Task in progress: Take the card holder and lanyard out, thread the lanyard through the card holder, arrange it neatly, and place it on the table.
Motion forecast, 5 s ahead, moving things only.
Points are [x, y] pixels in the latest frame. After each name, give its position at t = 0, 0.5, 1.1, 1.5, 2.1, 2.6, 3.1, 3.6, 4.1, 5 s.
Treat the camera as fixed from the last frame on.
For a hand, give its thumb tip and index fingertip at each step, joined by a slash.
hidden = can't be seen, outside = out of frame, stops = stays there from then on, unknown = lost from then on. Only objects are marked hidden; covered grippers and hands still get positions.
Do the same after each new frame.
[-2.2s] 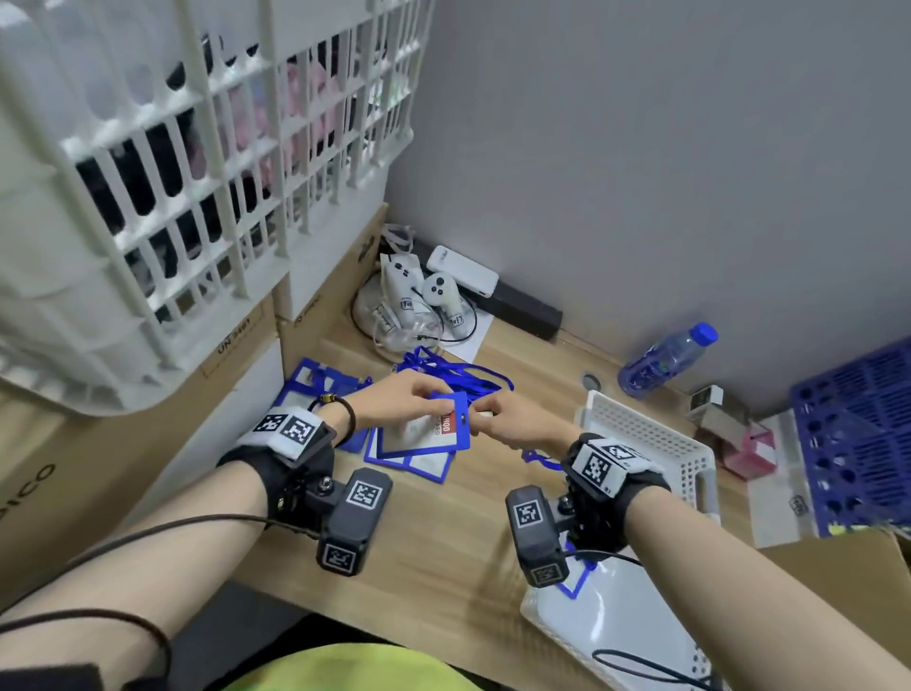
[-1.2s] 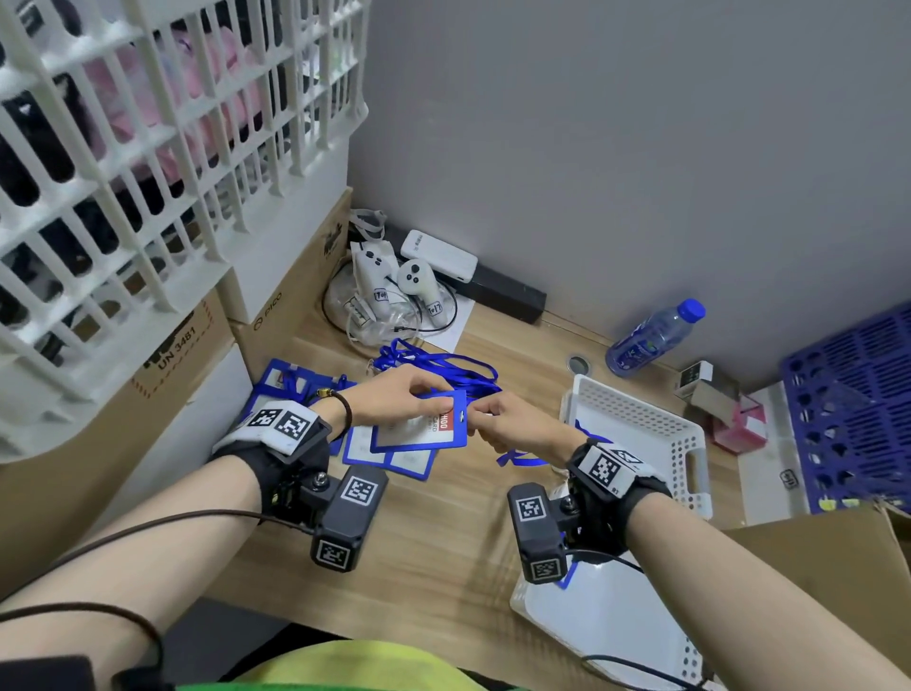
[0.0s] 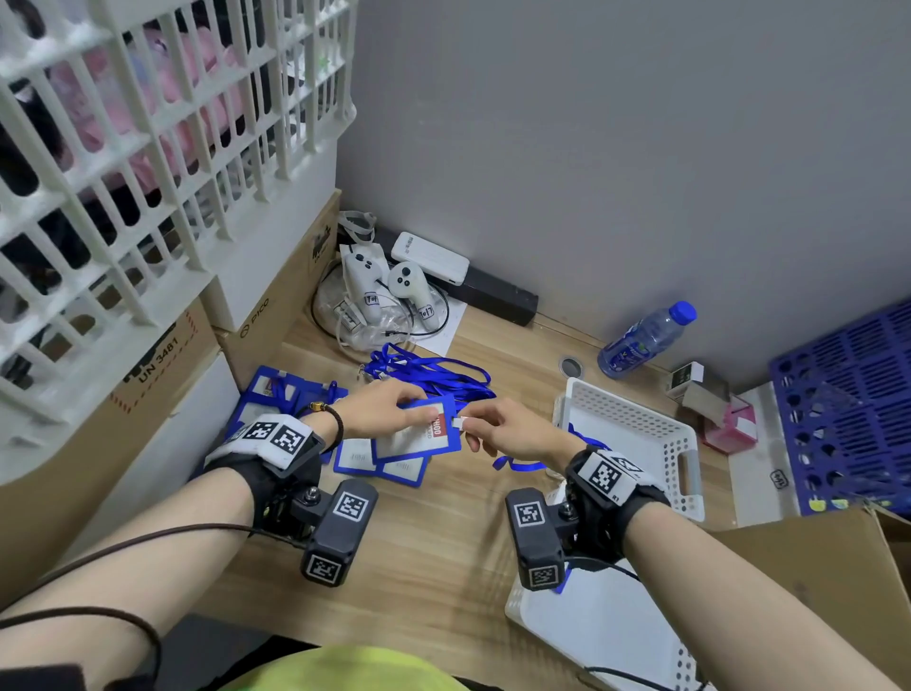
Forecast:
blue card holder: [417, 432] [446, 362] [470, 476] [488, 410] [484, 490] [490, 453] [475, 389] [498, 428] [498, 425] [484, 429]
blue lanyard: [520, 464] [479, 393] [510, 486] [484, 418] [481, 478] [481, 448] [482, 403] [506, 435] [504, 421] [489, 399]
left hand: [440, 413]/[416, 424] [435, 363]/[441, 351] [466, 466]/[472, 463] [475, 405]/[480, 403] [478, 480]/[480, 476] [485, 445]/[486, 442] [459, 380]/[458, 377] [494, 429]/[504, 417] [503, 418]/[497, 415] [489, 416]/[471, 414]
right hand: [463, 420]/[464, 440] [471, 401]/[464, 432] [496, 401]/[505, 429] [493, 438]/[497, 471] [497, 425]/[516, 456] [497, 415]/[501, 440] [508, 426]/[501, 446] [496, 412]/[506, 437] [505, 406]/[498, 419] [494, 419]/[496, 426]

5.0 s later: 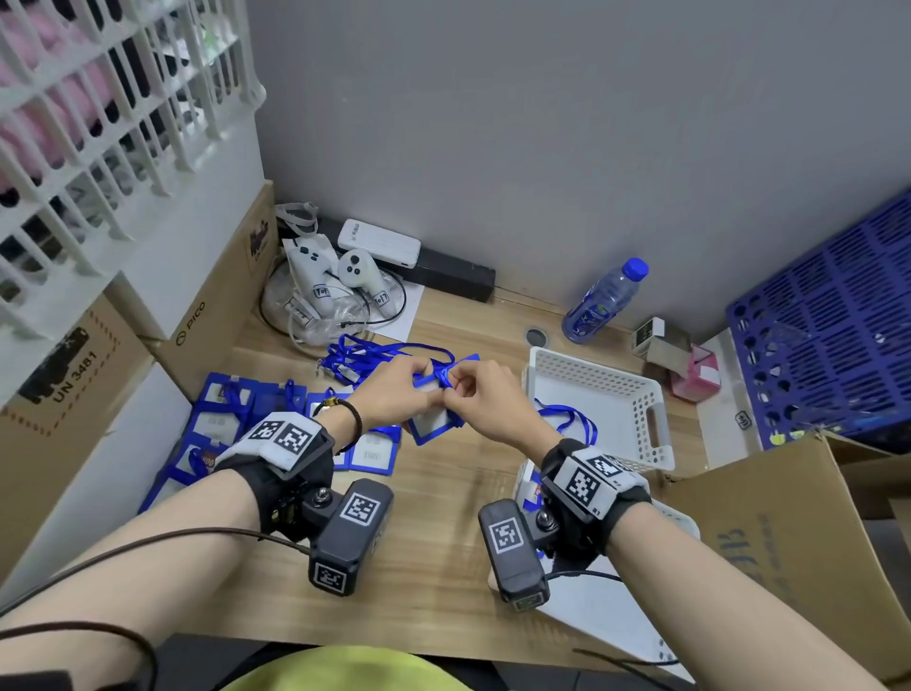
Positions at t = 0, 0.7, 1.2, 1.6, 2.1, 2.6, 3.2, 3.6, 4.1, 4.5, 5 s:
blue card holder: [434, 406] [449, 409] [430, 419] [424, 425] [337, 469] [262, 504] [263, 475] stops
blue lanyard: [441, 376] [460, 403] [448, 410] [442, 420] [348, 461] [278, 496] [270, 484] [264, 476] [258, 466] stops
blue card holder: [532, 494] [532, 494] [532, 494] [532, 494] [532, 494] [532, 494] [532, 494] [532, 494] [532, 494] [631, 493] [673, 503]
blue lanyard: [537, 503] [537, 503] [537, 503] [537, 503] [537, 503] [537, 503] [537, 503] [537, 503] [537, 503] [537, 511] [563, 498]
left hand: [445, 393]/[426, 394] [469, 402]/[444, 409] [462, 387]/[456, 404] [443, 408]/[444, 411] [320, 424]/[322, 434] [180, 446]/[202, 440] [291, 437]/[296, 448] [452, 439]/[432, 440] [550, 474]/[566, 464] [551, 465]/[563, 471] [581, 477]/[567, 474]
right hand: [448, 396]/[451, 402] [472, 395]/[470, 395] [462, 399]/[457, 400] [459, 390]/[455, 396] [371, 434]/[366, 436] [296, 470]/[288, 473] [346, 460]/[346, 447] [499, 443]/[486, 452] [579, 528]/[576, 514] [548, 526]/[554, 518] [584, 502]/[579, 504]

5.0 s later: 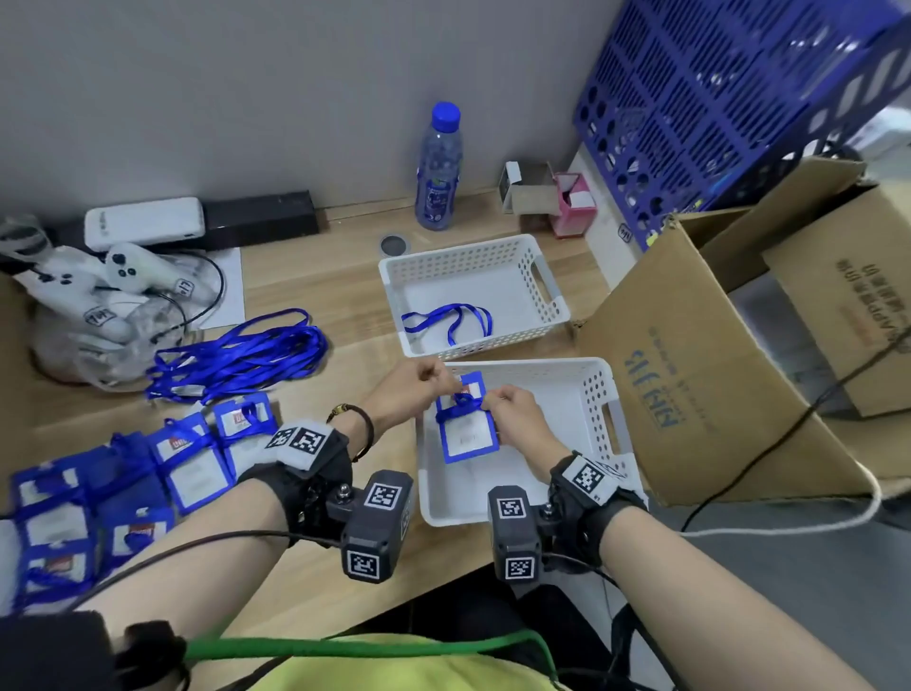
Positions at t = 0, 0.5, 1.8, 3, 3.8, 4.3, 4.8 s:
blue card holder: [465, 417] [349, 422] [331, 430] [376, 420] [367, 422] [320, 431] [314, 451]
blue lanyard: [461, 406] [351, 390] [310, 439] [311, 474] [309, 466] [281, 446] [284, 455]
left hand: [462, 382]/[445, 388] [338, 415]/[343, 396] [327, 422]/[321, 410] [337, 387]/[335, 419] [333, 376]/[348, 403] [329, 365]/[334, 378] [335, 390]/[336, 397]
right hand: [483, 399]/[479, 404] [359, 378]/[355, 390] [337, 400]/[337, 411] [400, 388]/[387, 386] [391, 398]/[381, 401] [345, 403]/[346, 416] [341, 363]/[344, 387]

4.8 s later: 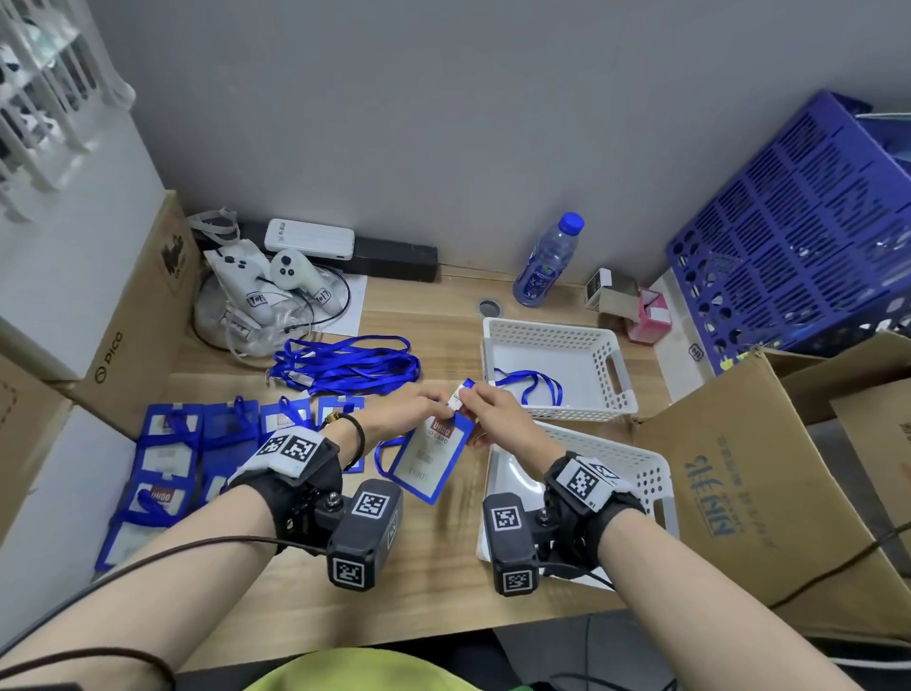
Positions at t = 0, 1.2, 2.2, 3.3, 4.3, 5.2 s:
blue card holder: [431, 453] [408, 448] [397, 453] [397, 456] [397, 411] [392, 413]
blue lanyard: [387, 453] [379, 447] [370, 449] [424, 388] [432, 404] [419, 432]
left hand: [450, 409]/[451, 416] [426, 396]/[425, 414] [415, 401]/[413, 415] [414, 404]/[413, 419] [422, 354]/[434, 366] [427, 360]/[428, 385]
right hand: [462, 388]/[461, 409] [430, 386]/[423, 397] [421, 388]/[418, 399] [421, 389]/[418, 400] [422, 332]/[437, 369] [421, 343]/[440, 381]

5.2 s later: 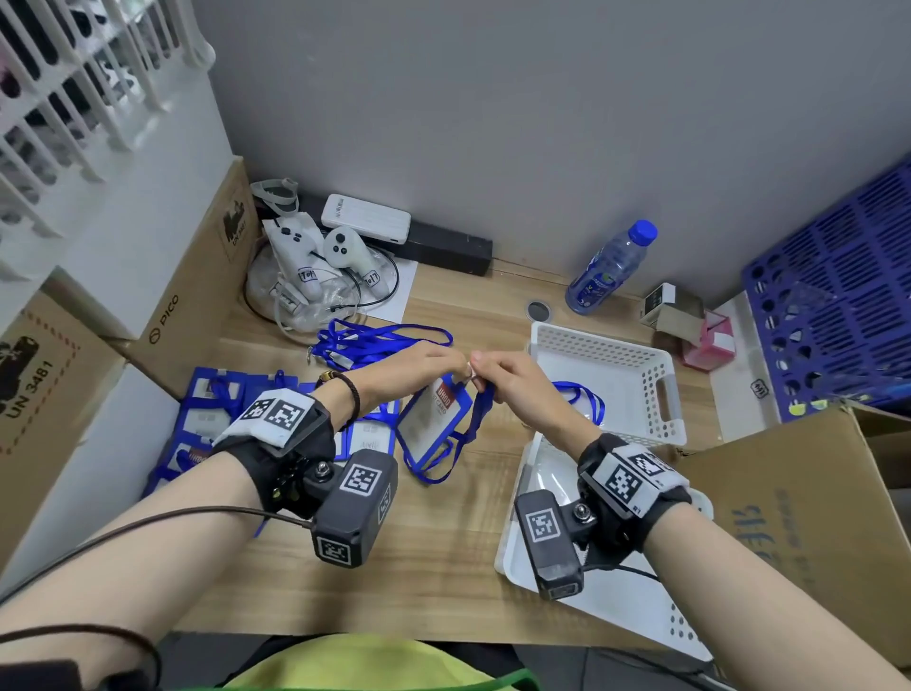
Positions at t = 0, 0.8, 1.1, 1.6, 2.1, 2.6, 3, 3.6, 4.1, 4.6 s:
blue card holder: [431, 416] [405, 409] [383, 400] [367, 422] [415, 430] [345, 420] [355, 409] [491, 355] [510, 354] [504, 363]
blue lanyard: [455, 439] [455, 437] [480, 429] [502, 325] [475, 369] [443, 398] [412, 352] hidden hidden hidden
blue lanyard: [579, 398] [579, 398] [579, 398] [579, 398] [579, 398] [579, 398] [579, 398] [579, 398] [593, 377] [573, 373]
left hand: [475, 367]/[471, 392] [486, 356]/[483, 382] [429, 343]/[426, 353] [405, 373]/[403, 382] [489, 390]/[486, 411] [384, 388]/[383, 406] [383, 340]/[379, 346] [498, 333]/[496, 342] [515, 333]/[514, 337] [509, 345]/[513, 345]
right hand: [470, 348]/[485, 391] [484, 337]/[484, 381] [508, 355]/[524, 383] [520, 302]/[541, 327] [482, 302]/[501, 327] [490, 387]/[497, 402] [462, 353]/[454, 375] [559, 375]/[546, 381] [554, 396]/[531, 391] [546, 391]/[551, 390]

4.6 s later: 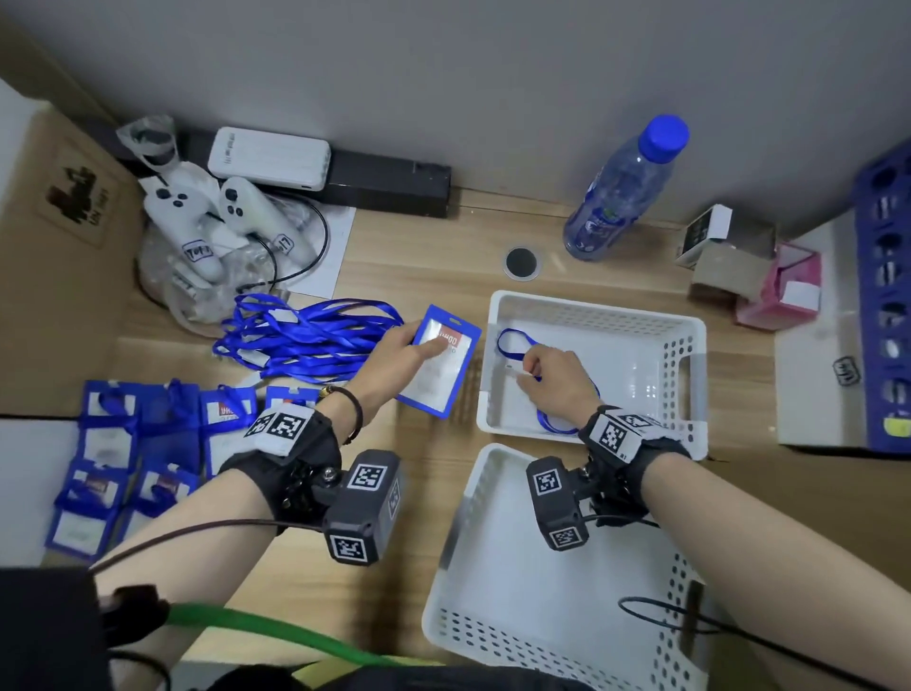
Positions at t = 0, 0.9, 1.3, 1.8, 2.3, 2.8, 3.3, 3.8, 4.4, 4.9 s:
blue card holder: [437, 362] [313, 433] [230, 469] [200, 476] [197, 494] [237, 492] [263, 486] [267, 498] [316, 513] [335, 516]
blue lanyard: [534, 373] [393, 484] [290, 494] [277, 501] [190, 583] [310, 515] [334, 523] [357, 523] [390, 515] [372, 555]
left hand: [444, 336]/[452, 336] [335, 388]/[339, 419] [270, 418]/[280, 455] [232, 422]/[250, 451] [244, 443]/[237, 473] [288, 439]/[268, 471] [309, 455]/[303, 474] [286, 477]/[298, 481] [345, 495]/[353, 491] [369, 497]/[374, 497]
right hand: [520, 377]/[526, 376] [402, 396]/[387, 389] [288, 430]/[283, 417] [277, 414]/[260, 391] [262, 419]/[254, 472] [307, 427]/[306, 448] [322, 453]/[330, 464] [365, 479]/[356, 490] [366, 496]/[364, 492] [377, 513]/[361, 527]

